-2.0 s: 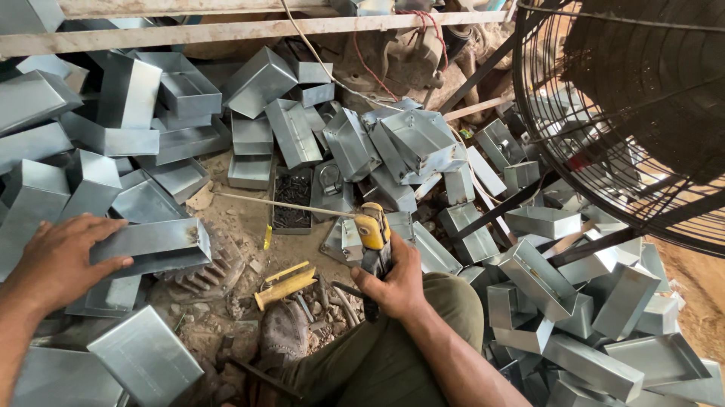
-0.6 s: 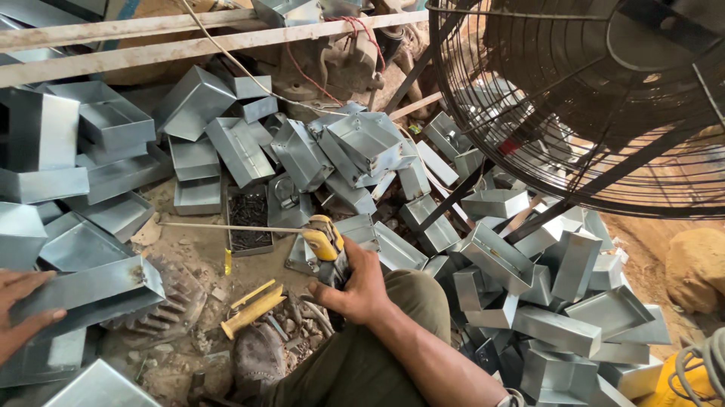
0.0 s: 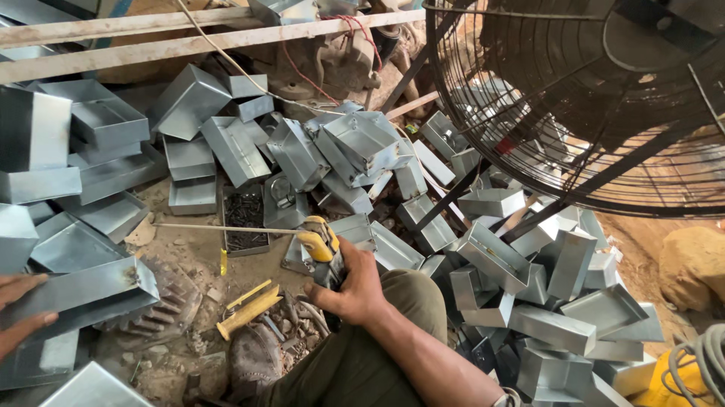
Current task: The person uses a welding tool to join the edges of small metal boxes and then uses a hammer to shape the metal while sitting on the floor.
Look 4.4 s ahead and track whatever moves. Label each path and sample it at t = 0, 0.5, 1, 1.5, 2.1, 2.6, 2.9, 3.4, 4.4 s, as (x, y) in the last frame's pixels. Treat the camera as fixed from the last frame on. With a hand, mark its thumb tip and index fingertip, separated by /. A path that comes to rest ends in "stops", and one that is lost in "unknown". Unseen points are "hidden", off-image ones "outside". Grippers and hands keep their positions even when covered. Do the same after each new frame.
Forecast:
yellow welding electrode holder with rod: (324, 252) (330, 243) (351, 217) (349, 211) (346, 215) (346, 217) (343, 222) (336, 239) (335, 239)
small open sheet-metal box: (86, 296) (88, 290) (100, 273) (104, 268) (100, 269) (111, 271) (124, 268) (110, 282) (105, 285)
left hand: (72, 302)/(54, 263) (50, 313)/(35, 275) (70, 291)/(58, 255) (75, 289)/(62, 252) (73, 290)/(65, 253) (86, 294)/(67, 256) (101, 290)/(85, 254) (101, 287)/(85, 240) (81, 299)/(70, 262)
right hand: (307, 288)/(316, 254) (318, 283)/(321, 242) (337, 250)/(345, 227) (336, 245)/(345, 221) (331, 247)/(341, 223) (331, 251)/(337, 222) (333, 259)/(336, 224) (321, 276)/(323, 238) (321, 276)/(327, 241)

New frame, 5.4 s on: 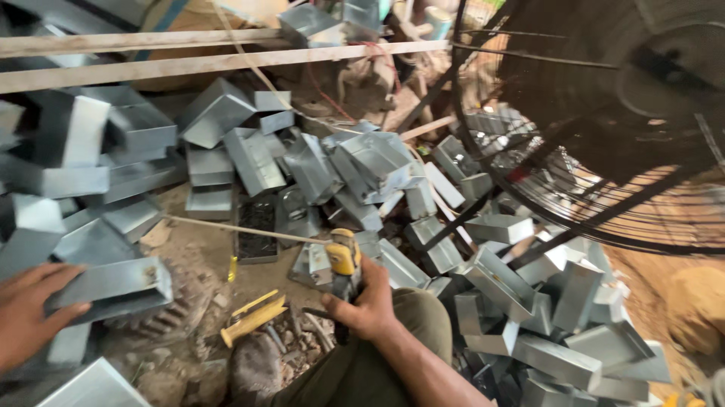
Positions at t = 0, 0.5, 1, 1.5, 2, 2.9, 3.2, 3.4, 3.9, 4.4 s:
yellow welding electrode holder with rod: (344, 263) (343, 265) (343, 264) (345, 261) (348, 261) (355, 223) (346, 237) (340, 238) (335, 235) (341, 236)
small open sheet-metal box: (111, 291) (101, 291) (102, 293) (103, 293) (106, 292) (104, 270) (105, 269) (101, 271) (97, 270) (102, 272)
left hand: (84, 306)/(78, 267) (92, 298)/(77, 258) (90, 296)/(79, 258) (86, 300)/(74, 263) (82, 305)/(69, 271) (79, 285)/(57, 250) (70, 289)/(57, 252) stops
right hand: (327, 298)/(336, 266) (324, 301)/(329, 256) (324, 299)/(330, 256) (329, 298)/(333, 257) (332, 297)/(336, 258) (341, 254)/(347, 238) (334, 268)/(340, 250) (329, 272)/(337, 256) stops

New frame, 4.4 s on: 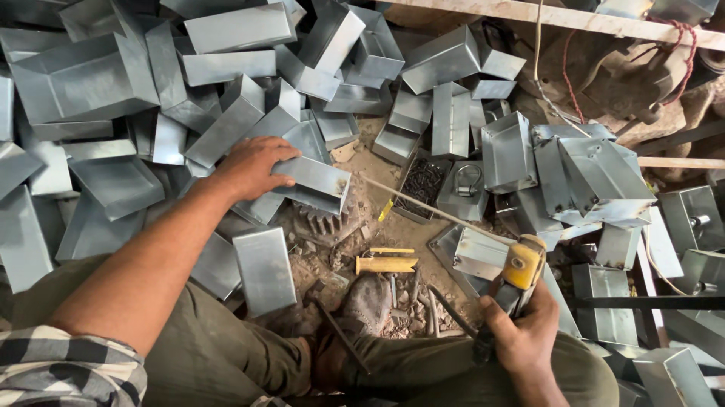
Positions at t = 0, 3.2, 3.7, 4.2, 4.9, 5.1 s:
yellow welding electrode holder with rod: (518, 277) (501, 293) (503, 288) (497, 284) (506, 286) (496, 288)
small open sheet-metal box: (313, 184) hidden hidden (289, 198) (311, 180) (306, 178)
right hand: (485, 300)/(499, 291) (469, 315)/(490, 280) (473, 309)/(497, 273) (466, 306)/(481, 284) (465, 303)/(480, 299) (461, 306)/(472, 302)

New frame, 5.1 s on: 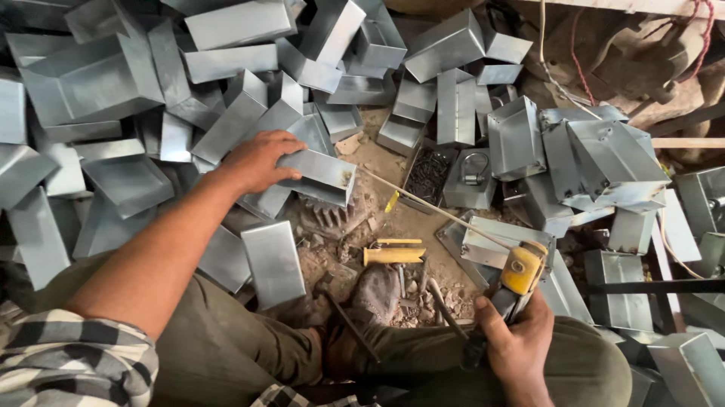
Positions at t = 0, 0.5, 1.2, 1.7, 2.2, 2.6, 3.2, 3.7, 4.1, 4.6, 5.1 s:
yellow welding electrode holder with rod: (518, 280) (504, 278) (503, 280) (498, 281) (503, 283) (502, 280) (518, 279) (504, 274) (502, 274) (501, 274) (524, 274)
small open sheet-metal box: (318, 176) (312, 174) (309, 171) (308, 172) (307, 173) (307, 172) (303, 174) stops
left hand: (296, 179)/(304, 148) (289, 176)/(296, 144) (287, 175)/(294, 142) (286, 176)/(291, 142) (285, 176)/(293, 144) (286, 176)/(292, 142) (283, 177)/(288, 144) stops
right hand: (482, 299)/(492, 295) (468, 298)/(479, 294) (468, 297)/(480, 291) (468, 301)/(477, 295) (468, 300)/(478, 294) (467, 300)/(478, 296) (480, 295)/(492, 286) (469, 292)/(479, 289) (467, 294)/(478, 289) (467, 295)/(477, 290) (484, 293)/(495, 284)

